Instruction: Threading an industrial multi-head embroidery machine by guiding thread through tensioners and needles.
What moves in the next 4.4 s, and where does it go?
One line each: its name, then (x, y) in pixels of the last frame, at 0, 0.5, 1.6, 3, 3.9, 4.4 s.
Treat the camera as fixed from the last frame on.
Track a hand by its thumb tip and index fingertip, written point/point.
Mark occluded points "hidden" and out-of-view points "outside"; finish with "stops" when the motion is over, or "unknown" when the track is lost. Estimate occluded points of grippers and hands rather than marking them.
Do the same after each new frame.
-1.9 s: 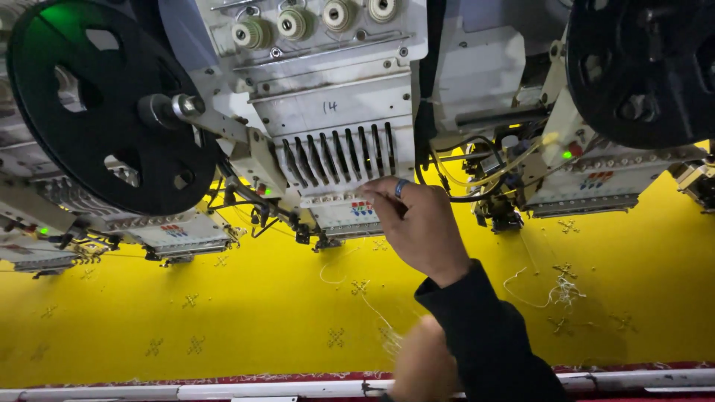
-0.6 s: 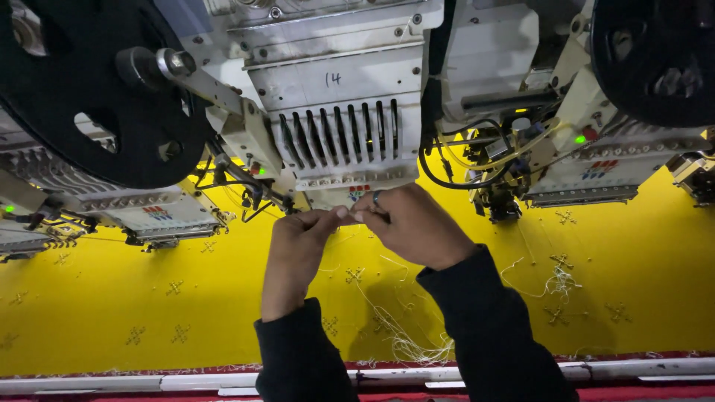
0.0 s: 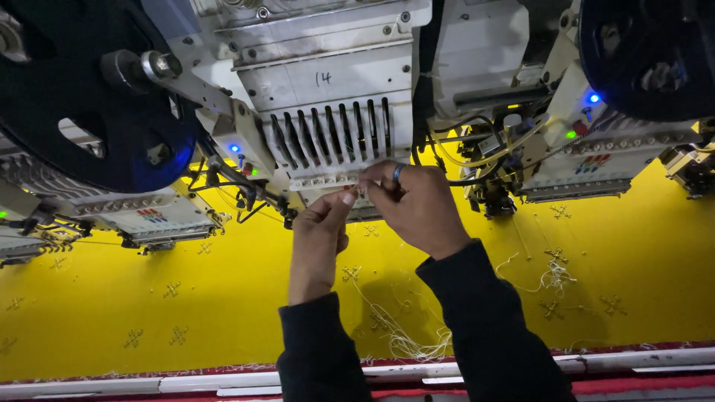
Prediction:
white embroidery thread: (357, 191) (359, 186) (358, 188) (359, 188) (357, 187) (372, 233)
left hand: (351, 198)/(358, 195) (349, 189)/(356, 193) (351, 189)/(362, 183) (354, 189)/(364, 187) (353, 187)/(361, 186) (372, 236)/(368, 244)
right hand: (368, 187)/(359, 173) (367, 181)/(366, 172) (367, 180)/(360, 176) (368, 178)/(361, 174) (365, 187)/(361, 178) (379, 227)/(368, 225)

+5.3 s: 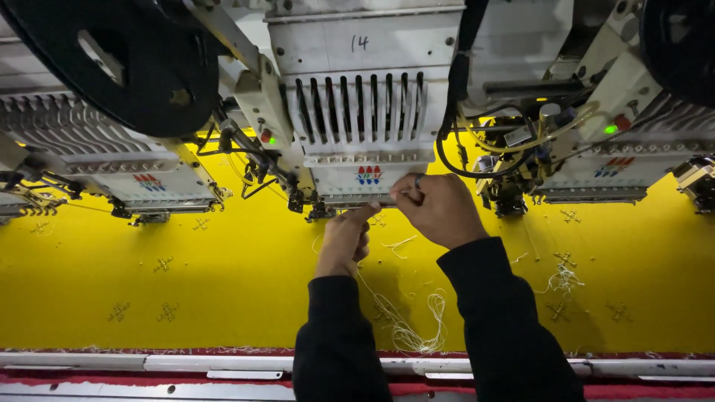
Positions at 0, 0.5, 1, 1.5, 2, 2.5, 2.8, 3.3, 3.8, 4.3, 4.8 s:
white embroidery thread: (384, 203) (384, 206) (384, 207) (385, 208) (375, 223) (374, 223) (379, 219) stops
left hand: (383, 206)/(369, 221) (386, 205)/(370, 221) (384, 215)/(377, 221) (386, 209)/(376, 218) (371, 232)/(370, 241) (365, 225)/(362, 223) (371, 218)/(367, 216) (372, 216)/(366, 209) stops
right hand: (398, 197)/(404, 206) (393, 200)/(402, 212) (393, 201)/(401, 211) (393, 202)/(400, 210) (385, 221)/(375, 224) (380, 229)/(376, 225) (380, 223)/(382, 221) (380, 220)/(383, 217) stops

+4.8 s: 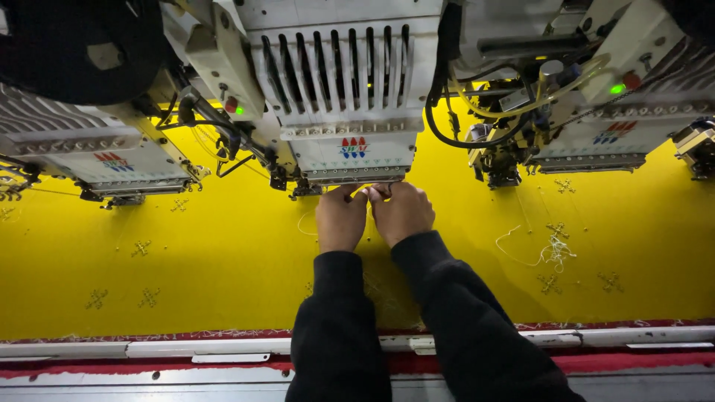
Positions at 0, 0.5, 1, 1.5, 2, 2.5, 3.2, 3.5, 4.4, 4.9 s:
white embroidery thread: (368, 192) (364, 192) (370, 195) (333, 204) (328, 205) (331, 238) (364, 204) (353, 215) (360, 200) (362, 196)
left hand: (362, 192)/(355, 185) (360, 189)/(358, 183) (364, 192)/(358, 191) (308, 199)/(313, 200) (302, 204)/(305, 205) (295, 193)/(307, 208) (362, 207)/(361, 210) (338, 208)/(342, 212) (334, 203)/(334, 209) (340, 203)/(341, 207)
right hand: (374, 194)/(377, 191) (373, 197)/(378, 192) (374, 201)/(379, 192) (356, 203)/(350, 201) (353, 205)/(347, 199) (345, 265)/(334, 265) (372, 196)/(372, 198) (371, 196)/(365, 202) (367, 184)/(364, 184) (365, 189)/(358, 183)

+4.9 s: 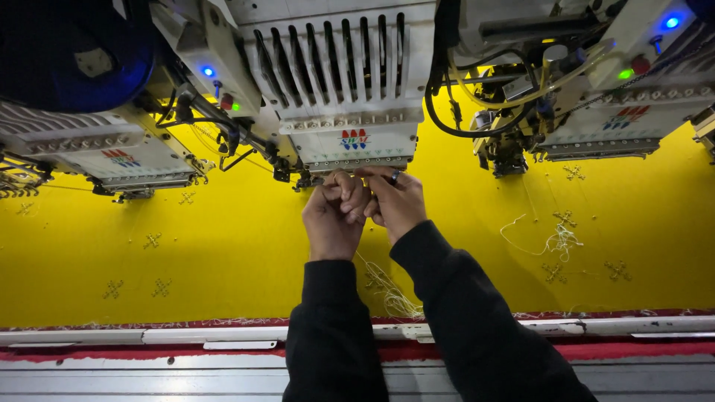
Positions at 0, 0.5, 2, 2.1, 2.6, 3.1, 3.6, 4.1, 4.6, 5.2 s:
white embroidery thread: (362, 185) (361, 185) (344, 206) (342, 205) (342, 214) (340, 215) (344, 204) (388, 165) (390, 176) (390, 198)
left hand: (340, 193)/(341, 198) (338, 194)/(339, 199) (319, 184)/(336, 205) (319, 184)/(334, 204) (316, 177)/(329, 204) (310, 175)/(325, 185) (323, 173)/(337, 192) (371, 178)/(392, 153) (381, 180)/(401, 200) (390, 184)/(393, 197)
right hand: (365, 178)/(359, 172) (368, 185)/(359, 172) (340, 221)/(336, 217) (332, 226)/(328, 219) (334, 241)/(334, 232) (337, 237)/(348, 245) (339, 236)/(349, 237) (403, 150)/(404, 133) (406, 159)/(397, 163) (393, 202)/(412, 223)

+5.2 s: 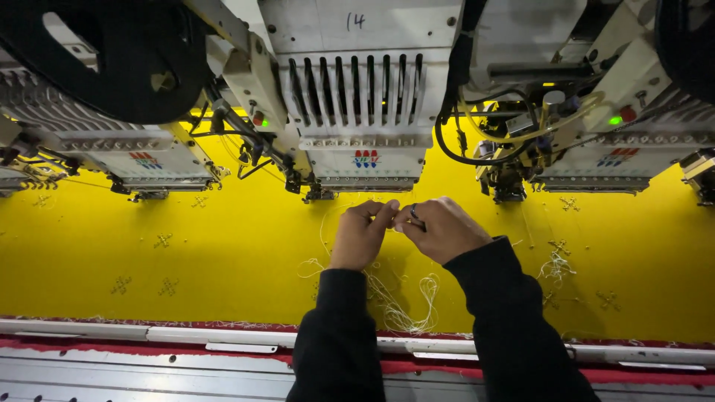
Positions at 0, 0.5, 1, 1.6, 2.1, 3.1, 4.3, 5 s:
white embroidery thread: (395, 216) (396, 217) (395, 194) (392, 199) (400, 131) (408, 131) (432, 91) (431, 61)
left hand: (396, 202)/(398, 215) (389, 218)/(392, 241) (384, 205)/(389, 195) (381, 198)/(395, 188) (379, 197)/(393, 188) (377, 208)/(391, 209) stops
right hand: (399, 219)/(416, 241) (404, 210)/(401, 215) (415, 190)/(403, 190) (404, 211)/(404, 218) (424, 55)/(430, 23) (433, 50)/(433, 25) outside outside

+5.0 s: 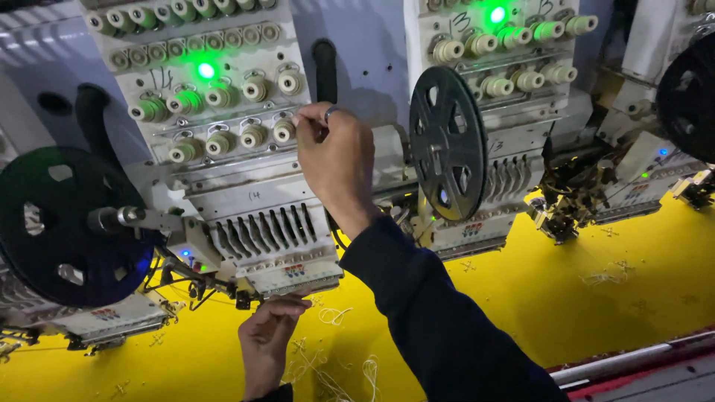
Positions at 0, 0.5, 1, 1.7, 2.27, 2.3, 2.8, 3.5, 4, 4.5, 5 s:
white embroidery thread: (303, 212) (302, 212) (300, 205) (295, 205) (299, 209) (299, 209) (297, 221) (298, 229) (297, 237) (311, 302) (318, 290)
left hand: (297, 309)/(303, 312) (296, 311)/(302, 313) (297, 310)/(302, 311) (291, 307)/(298, 310) (291, 310)/(298, 313) (291, 310)/(298, 313) (281, 313)/(285, 316) (286, 317)/(292, 320) (285, 317)/(290, 320) (304, 316)/(312, 318) (304, 304)/(314, 304)
right hand: (301, 121)/(295, 117) (304, 127)/(305, 135) (290, 110)/(288, 107) (296, 112)/(293, 116) (293, 118)/(295, 120) (293, 118)/(295, 120) (304, 138)/(308, 146) (297, 151)/(302, 150) (296, 167)/(299, 161) (323, 281)/(309, 283) (328, 285)/(319, 286)

